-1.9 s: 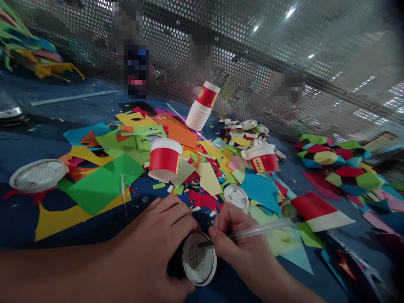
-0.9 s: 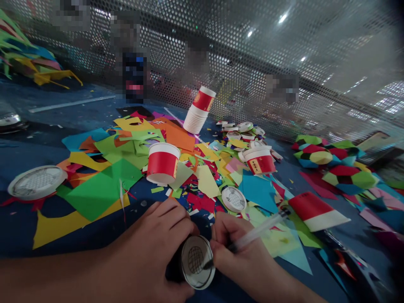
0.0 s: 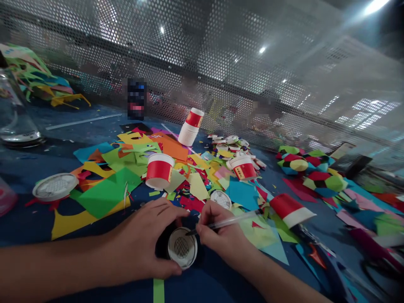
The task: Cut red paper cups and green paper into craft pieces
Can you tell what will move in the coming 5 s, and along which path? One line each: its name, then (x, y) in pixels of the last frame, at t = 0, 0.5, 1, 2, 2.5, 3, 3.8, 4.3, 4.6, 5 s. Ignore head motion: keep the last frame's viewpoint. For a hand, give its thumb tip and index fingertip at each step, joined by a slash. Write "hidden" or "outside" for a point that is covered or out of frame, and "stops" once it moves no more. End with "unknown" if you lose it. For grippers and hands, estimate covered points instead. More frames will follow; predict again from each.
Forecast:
clear pen with black tip: (226, 222) (230, 236) (236, 248) (244, 255) (243, 259) (255, 256) (231, 230) (231, 240) (234, 244) (237, 250)
white cup bottom with crosshatched drawing: (182, 247) (183, 248) (182, 248) (183, 249) (182, 249) (183, 248) (171, 246) (174, 248) stops
left hand: (172, 267)/(187, 219) (172, 271)/(187, 216) (175, 270)/(188, 216) (174, 273)/(190, 216) (174, 269)/(190, 216) (176, 276)/(192, 225) (173, 271)/(190, 212) (180, 291)/(191, 214) stops
right hand: (195, 229)/(203, 226) (197, 234)/(202, 234) (198, 236)/(203, 239) (202, 236)/(207, 242) (203, 237)/(207, 245) (211, 229)/(218, 238) (194, 232)/(201, 233) (192, 233)/(195, 238) (193, 233)/(196, 240) (194, 237)/(198, 244)

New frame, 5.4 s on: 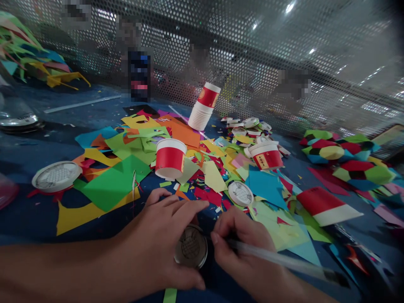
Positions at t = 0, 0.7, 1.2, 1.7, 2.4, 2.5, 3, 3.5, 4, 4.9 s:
clear pen with black tip: (275, 258) (261, 273) (255, 280) (252, 280) (246, 281) (246, 278) (268, 239) (259, 249) (254, 251) (250, 244)
white cup bottom with crosshatched drawing: (191, 247) (192, 248) (192, 247) (192, 247) (192, 248) (192, 249) (190, 239) (192, 242) stops
left hand: (201, 294)/(208, 210) (201, 280)/(206, 210) (199, 282)/(205, 212) (198, 278)/(207, 211) (196, 278)/(207, 211) (197, 277)/(207, 211) (182, 257)/(207, 209) (176, 255)/(205, 209) (176, 258)/(205, 205) (176, 258)/(205, 207)
right hand: (216, 237)/(221, 246) (217, 243)/(222, 251) (219, 245)/(224, 258) (219, 245)/(224, 261) (216, 246)/(221, 263) (215, 245)/(218, 259) (219, 234)/(228, 240) (211, 249)/(217, 251) (210, 251)/(217, 251) (214, 251)/(218, 247)

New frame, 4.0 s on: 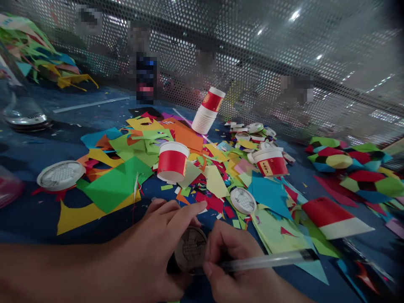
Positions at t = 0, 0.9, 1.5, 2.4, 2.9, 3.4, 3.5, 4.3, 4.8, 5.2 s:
clear pen with black tip: (256, 263) (253, 256) (253, 248) (251, 245) (247, 247) (252, 255) (255, 252) (268, 253) (234, 232) (210, 217)
white cup bottom with crosshatched drawing: (191, 249) (191, 250) (190, 251) (192, 249) (192, 250) (191, 251) (191, 251) (191, 248) (186, 189) (193, 195)
left hand: (175, 265)/(206, 211) (174, 265)/(206, 214) (175, 264)/(207, 213) (179, 264)/(207, 214) (178, 265)/(209, 214) (177, 265)/(206, 215) (176, 265)/(206, 216) (177, 267)/(207, 215) (178, 202)/(201, 177) (191, 218)/(206, 175)
right hand: (210, 260)/(218, 261) (214, 261)/(218, 257) (217, 256)/(221, 255) (213, 256)/(219, 252) (206, 262)/(214, 256) (204, 266)/(213, 259) (205, 264)/(214, 258) (213, 249)/(228, 251) (255, 194)/(242, 178) (233, 214)/(225, 201)

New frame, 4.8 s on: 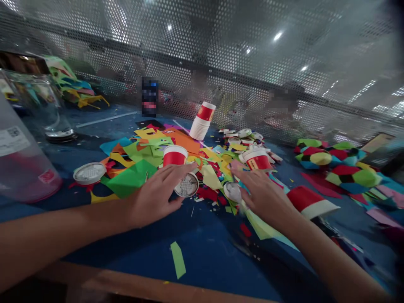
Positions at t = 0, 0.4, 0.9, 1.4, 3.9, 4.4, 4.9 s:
clear pen with black tip: (219, 203) (201, 192) stops
white cup bottom with crosshatched drawing: (186, 184) (193, 189) (198, 198) (194, 226) (177, 198) stops
white cup bottom with drawing: (232, 192) (233, 191) (233, 191) (219, 233) (232, 188) (230, 189) (243, 183)
left hand: (180, 190)/(197, 168) (191, 201)/(199, 165) (189, 212)/(205, 173) (185, 243)/(207, 194) unknown
right hand: (243, 185)/(232, 173) (221, 192)/(216, 188) (238, 198)/(235, 168) (239, 266)/(221, 197) (233, 194)/(229, 184) (230, 199)/(229, 193) (249, 189)/(247, 192)

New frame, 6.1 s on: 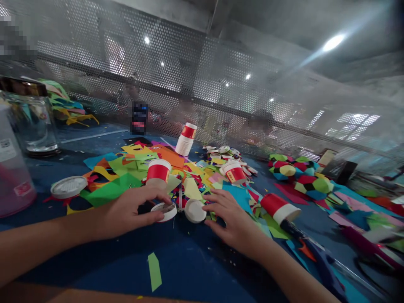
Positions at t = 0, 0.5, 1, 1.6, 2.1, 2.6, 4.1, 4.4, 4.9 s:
white cup bottom with crosshatched drawing: (163, 211) (167, 236) stops
white cup bottom with drawing: (195, 211) (198, 233) stops
green paper square: (112, 190) (112, 190) (112, 190) (121, 170) (127, 168) (131, 167) (125, 140) (125, 137) (117, 137)
left hand: (163, 213)/(170, 205) (153, 222)/(158, 213) (102, 199)/(133, 177) (123, 167)/(134, 141) (135, 180)/(135, 136) (134, 189)/(143, 144) (124, 139)/(116, 151) (128, 146)/(129, 145) (135, 153)/(132, 141)
right hand: (207, 218)/(202, 213) (208, 229)/(200, 222) (231, 263)/(237, 243) (228, 208)/(233, 206) (212, 168)/(212, 161) (217, 165)/(217, 159) (218, 165)/(219, 159) (225, 215)/(223, 208) (245, 261)/(243, 253)

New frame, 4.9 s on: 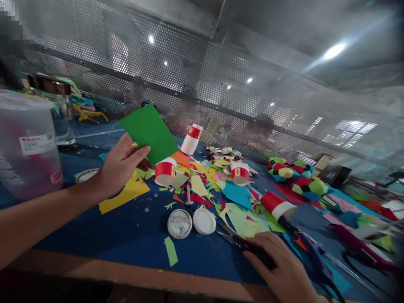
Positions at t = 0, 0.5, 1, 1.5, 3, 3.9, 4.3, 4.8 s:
green paper square: (149, 135) (146, 133) (149, 137) (155, 138) (203, 98) (230, 120) (231, 137) (232, 141)
dark-handled scissors: (245, 246) (262, 245) (260, 243) (268, 234) outside (216, 182) (222, 187) (226, 190)
left hand: (155, 149)/(151, 138) (151, 147)/(147, 139) (155, 151)/(149, 144) (155, 153)/(153, 152) (198, 122)/(194, 127) (223, 135)/(216, 139) (220, 145)/(211, 152) (222, 150)/(215, 157)
right hand: (246, 247)/(244, 242) (261, 252)/(262, 245) (259, 248)/(257, 243) (270, 240)/(260, 232) unknown

